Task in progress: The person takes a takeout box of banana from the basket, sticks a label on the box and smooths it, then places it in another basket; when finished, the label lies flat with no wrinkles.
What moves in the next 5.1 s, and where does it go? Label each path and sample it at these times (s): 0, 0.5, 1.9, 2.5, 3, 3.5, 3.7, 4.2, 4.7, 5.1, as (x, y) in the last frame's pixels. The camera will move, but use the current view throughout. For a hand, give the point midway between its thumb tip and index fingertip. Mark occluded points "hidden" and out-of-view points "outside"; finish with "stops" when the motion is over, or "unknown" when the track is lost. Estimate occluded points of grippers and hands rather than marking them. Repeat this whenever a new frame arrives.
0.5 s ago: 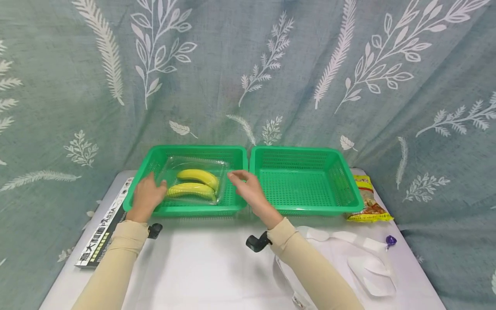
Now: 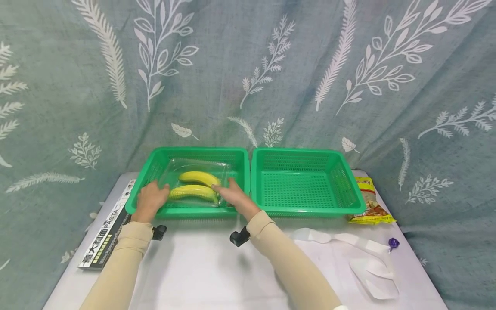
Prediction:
clear plastic box of bananas: (195, 183) (197, 176) (233, 230) (238, 253) (241, 245) stops
left hand: (153, 181) (154, 178) (183, 235) (189, 262) (195, 253) (194, 252) (187, 250) (263, 287) (288, 291) (289, 295)
right hand: (213, 181) (214, 173) (263, 246) (264, 261) (267, 248) (269, 246) (280, 250) (297, 301) stops

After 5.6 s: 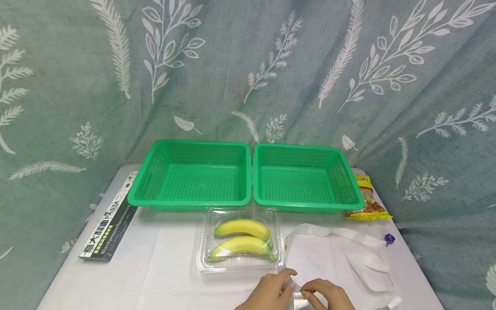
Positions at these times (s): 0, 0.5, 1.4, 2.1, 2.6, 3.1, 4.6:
banana label sticker: (299, 298) (269, 274) (253, 244) (252, 245) (249, 233) (246, 232) (244, 234)
left hand: (287, 278) (265, 267) (240, 246) (240, 248) (235, 239) (230, 231) (228, 232)
right hand: (291, 289) (264, 262) (245, 238) (243, 232) (237, 222) (238, 223) (238, 227)

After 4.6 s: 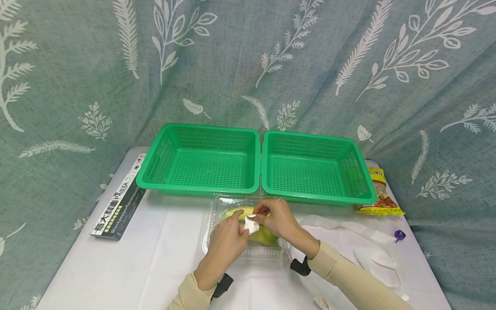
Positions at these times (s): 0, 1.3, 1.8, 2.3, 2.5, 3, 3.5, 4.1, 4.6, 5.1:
left hand: (235, 221) (238, 227) (240, 223) (241, 222) (240, 222) (242, 221) (244, 218) (244, 218) (241, 215) (198, 213)
right hand: (244, 216) (243, 214) (242, 213) (243, 209) (243, 213) (243, 231) (243, 247) (243, 250) (250, 242) (278, 219)

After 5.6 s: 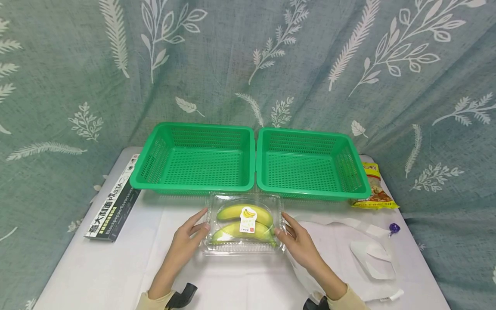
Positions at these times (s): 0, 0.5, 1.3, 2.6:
clear plastic box of bananas: (243, 224) (245, 228) (264, 227) (301, 160)
banana label sticker: (248, 220) (249, 226) (270, 228) (305, 156)
left hand: (199, 215) (200, 219) (212, 229) (267, 157)
right hand: (270, 219) (270, 227) (296, 229) (325, 158)

